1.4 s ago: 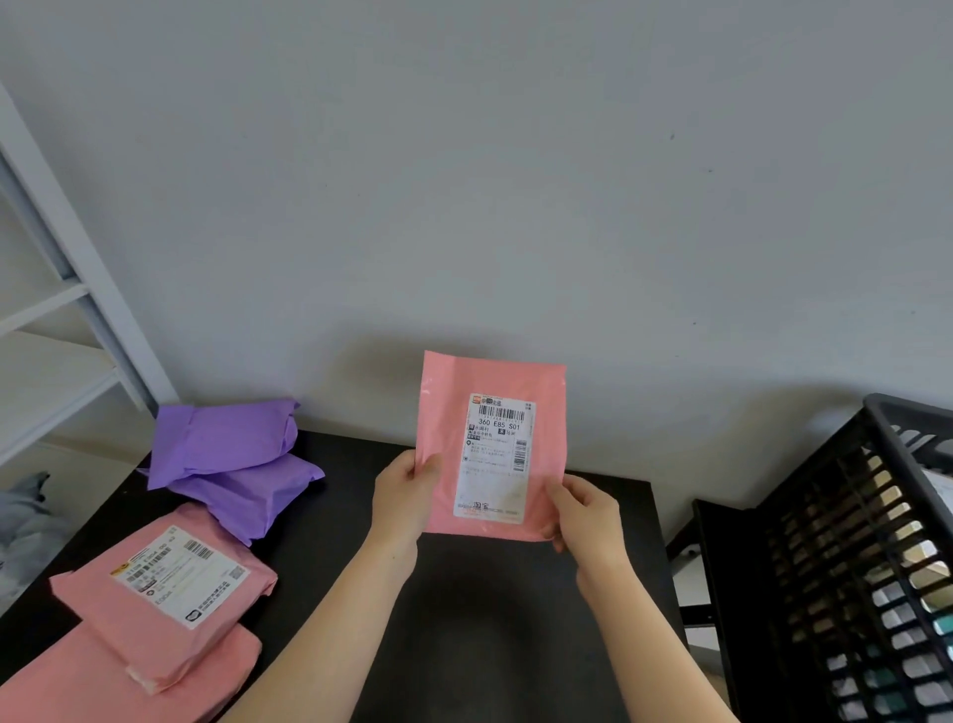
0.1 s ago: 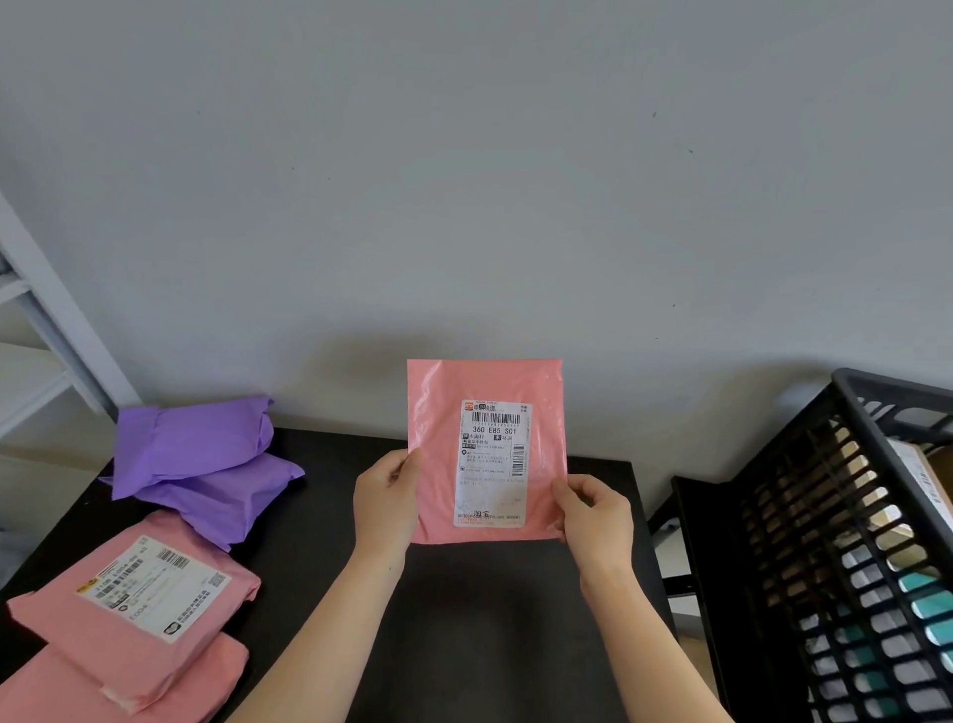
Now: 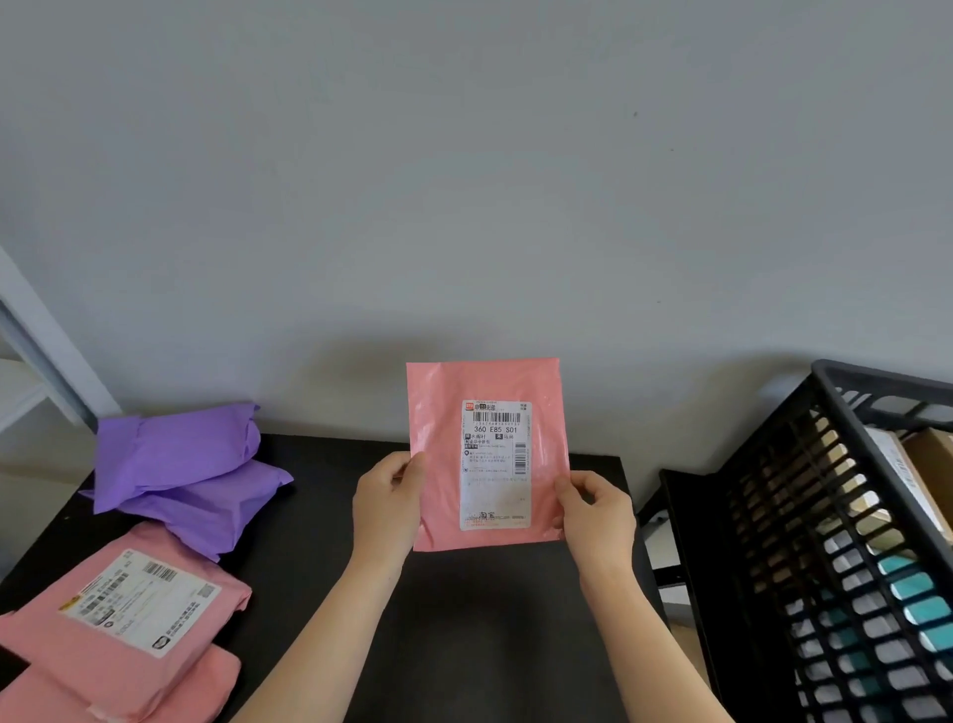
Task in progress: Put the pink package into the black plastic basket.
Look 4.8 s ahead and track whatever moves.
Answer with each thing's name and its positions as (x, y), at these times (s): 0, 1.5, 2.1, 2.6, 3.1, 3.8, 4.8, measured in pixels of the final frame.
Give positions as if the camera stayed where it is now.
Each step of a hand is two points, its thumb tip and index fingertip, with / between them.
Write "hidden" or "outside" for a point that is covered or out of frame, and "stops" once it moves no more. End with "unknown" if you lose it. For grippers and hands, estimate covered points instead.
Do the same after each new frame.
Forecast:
flat pink mailer with white label: (488, 455) outside outside outside outside outside hidden
left hand: (418, 455)/(431, 479) outside outside outside/(925, 666) outside/(922, 652) outside (339, 653)/(339, 610)
right hand: (564, 476)/(550, 480) outside outside outside outside outside (458, 613)/(419, 599)

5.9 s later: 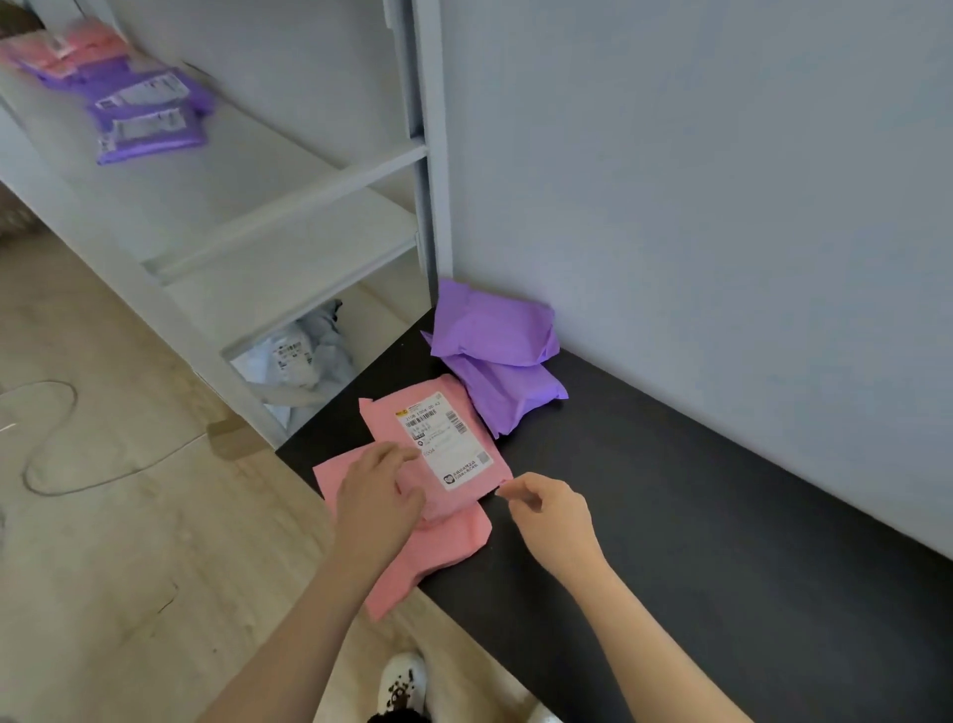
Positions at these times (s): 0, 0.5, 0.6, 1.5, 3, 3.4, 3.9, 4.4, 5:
pink mailer with yellow-logo label: (417, 540) (388, 535) (387, 536) (485, 516) (669, 442) (663, 467) (666, 480) (662, 481) (696, 504)
left hand: (411, 488)/(414, 452) (394, 501)/(406, 451) (390, 497)/(402, 451) (498, 452)/(507, 430) (610, 439)/(595, 420) (611, 419)/(602, 417) (604, 428)/(599, 423) (601, 425)/(599, 422) (628, 424)/(632, 435)
right hand: (521, 501)/(495, 490) (474, 520)/(470, 525) (472, 514)/(472, 529) (563, 458)/(550, 452) (692, 472)/(687, 455) (700, 475)/(688, 465) (706, 483)/(697, 477) (706, 487)/(693, 481) (769, 533)/(756, 521)

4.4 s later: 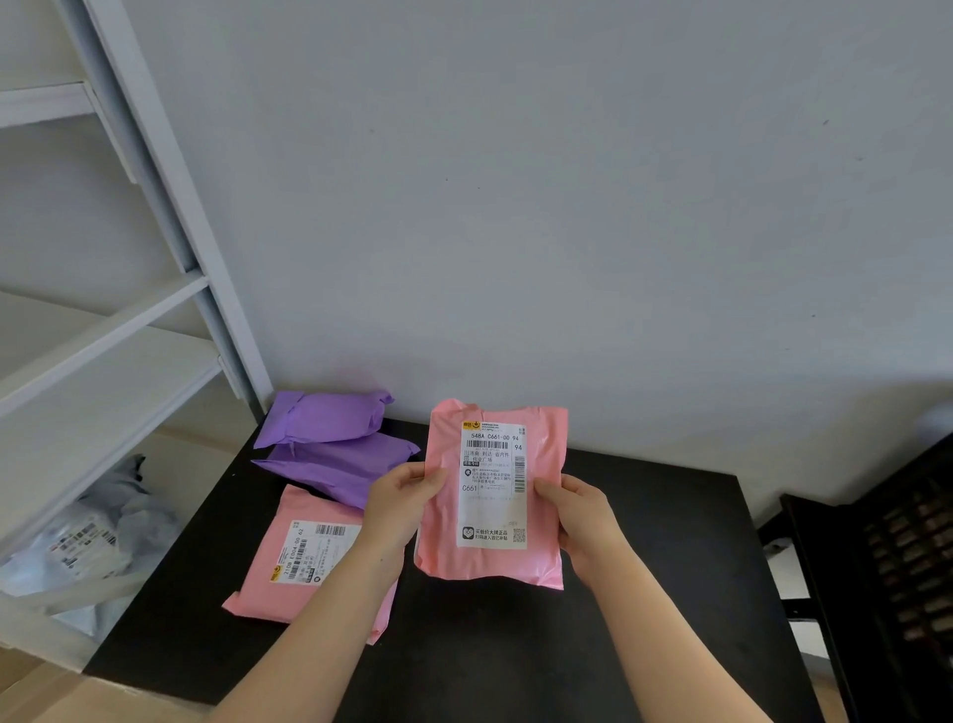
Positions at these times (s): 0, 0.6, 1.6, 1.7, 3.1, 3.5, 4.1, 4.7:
pink mailer with yellow-logo label: (493, 493) (515, 499) outside outside outside outside outside outside
left hand: (442, 471)/(440, 469) (458, 460)/(464, 468) outside outside outside outside outside outside
right hand: (535, 486)/(525, 486) (580, 499)/(570, 495) outside outside outside outside outside outside

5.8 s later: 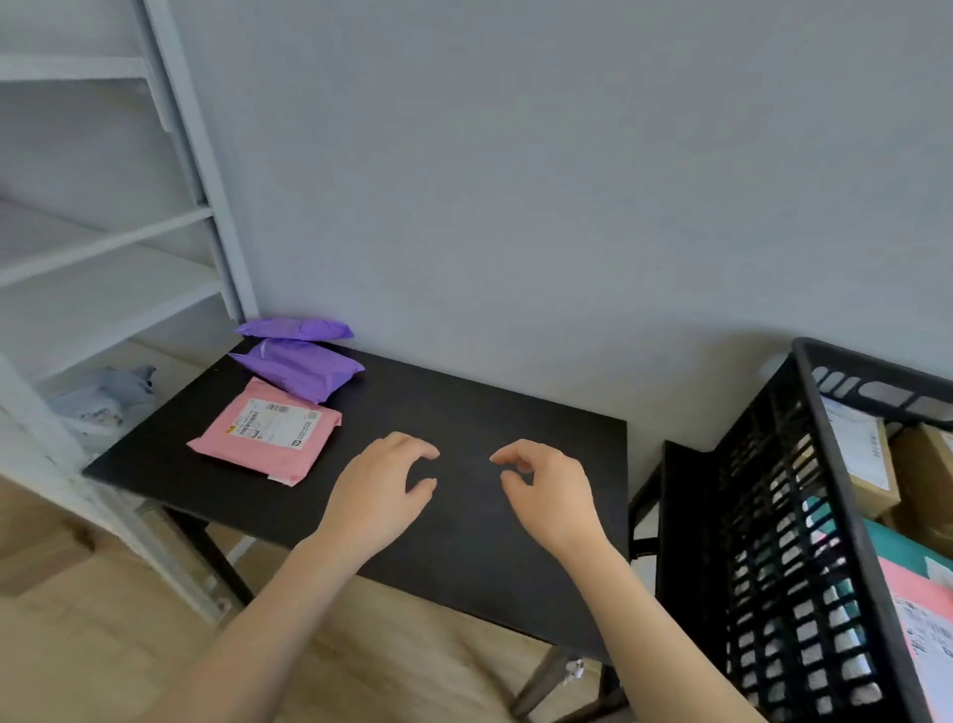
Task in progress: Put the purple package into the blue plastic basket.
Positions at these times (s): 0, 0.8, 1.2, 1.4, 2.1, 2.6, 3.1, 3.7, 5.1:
purple mailer with white label: (296, 328) (296, 328) (296, 328) (296, 328) (287, 330) (312, 314) (400, 324) (427, 334) (433, 329)
left hand: (433, 472)/(439, 443) (363, 387)/(363, 368) (298, 352)/(303, 332) (279, 335)/(286, 312) (285, 336)/(290, 313) (283, 312)/(280, 276) (377, 318)/(381, 333) (399, 326)/(397, 319) (398, 320)/(401, 307)
right hand: (510, 465)/(489, 452) (417, 384)/(399, 380) (356, 348)/(341, 340) (330, 328)/(319, 316) (316, 337)/(308, 334) (340, 299)/(334, 297) (437, 333)/(423, 322) (476, 341)/(461, 335) (466, 337)/(461, 333)

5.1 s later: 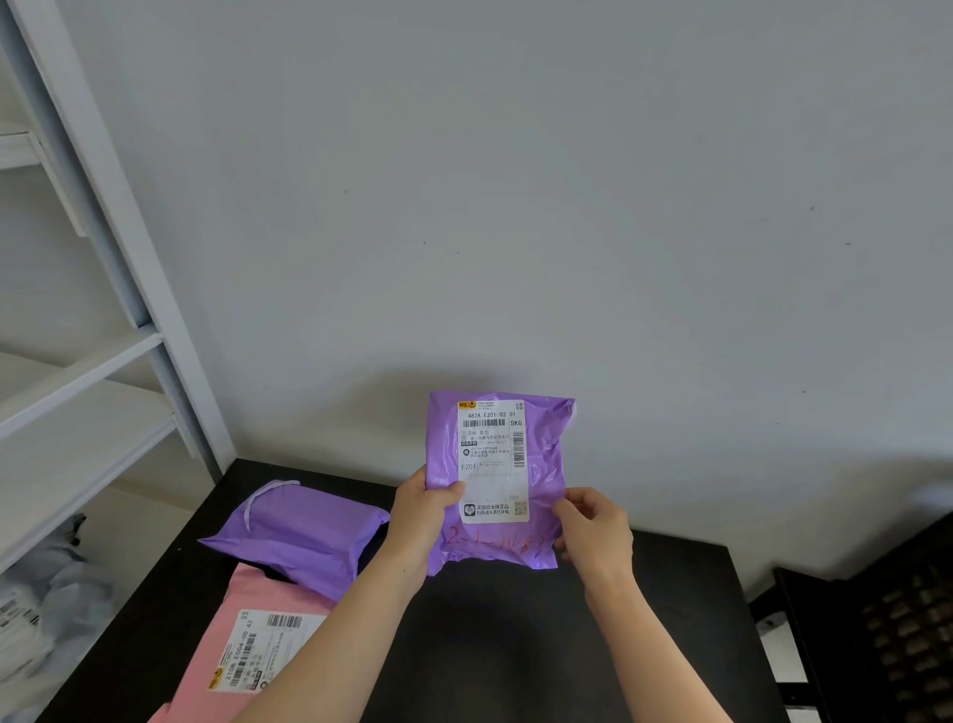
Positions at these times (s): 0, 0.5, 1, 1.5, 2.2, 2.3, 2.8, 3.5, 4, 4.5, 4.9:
purple mailer with white label: (497, 477) (523, 492) (666, 502) (885, 553) outside outside hidden hidden outside outside outside
left hand: (461, 486)/(464, 467) (470, 512)/(481, 489) (635, 514)/(619, 471) (839, 565)/(805, 502) outside outside unknown
right hand: (560, 502)/(552, 496) (593, 529)/(577, 521) (731, 538)/(752, 497) outside outside outside unknown

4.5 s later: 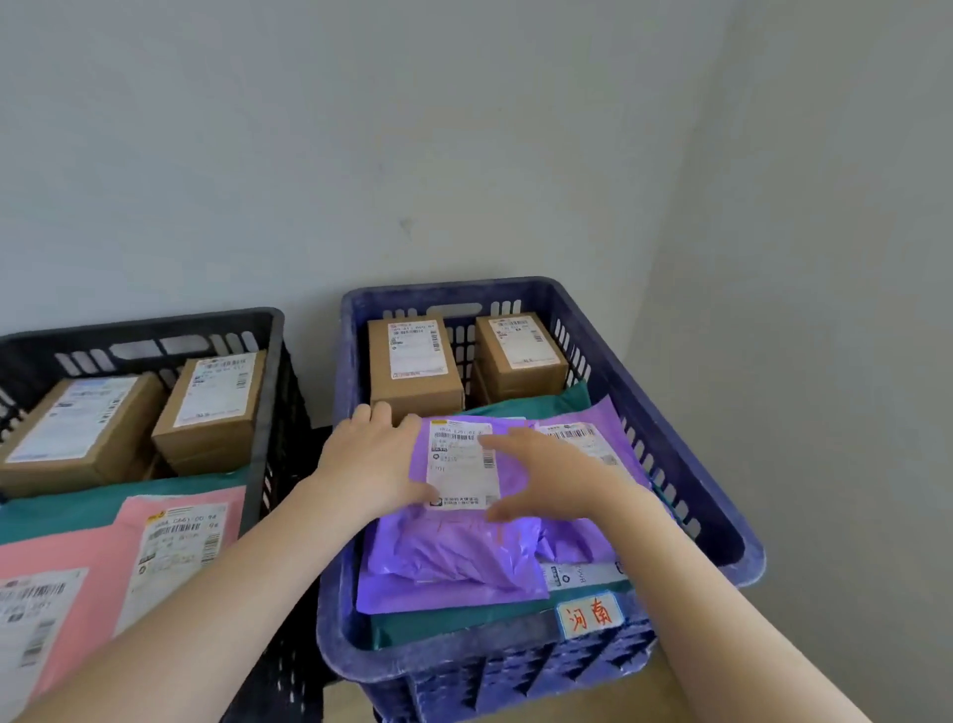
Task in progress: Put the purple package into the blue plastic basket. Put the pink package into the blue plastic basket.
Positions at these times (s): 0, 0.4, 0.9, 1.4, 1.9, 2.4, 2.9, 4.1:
purple mailer with white label: (459, 499) (449, 518) (447, 534) (447, 545) (446, 545) (451, 539) (451, 539) hidden
left hand: (439, 486)/(418, 416) (429, 565)/(424, 444) (416, 540)/(417, 457) (407, 524)/(416, 460) (407, 535)/(414, 460) (430, 463)/(421, 430) (347, 438)/(348, 411) outside
right hand: (482, 512)/(475, 427) (467, 533)/(464, 432) (476, 573)/(450, 452) (474, 561)/(450, 459) (472, 578)/(449, 463) (458, 461)/(448, 418) (397, 434)/(368, 420) outside

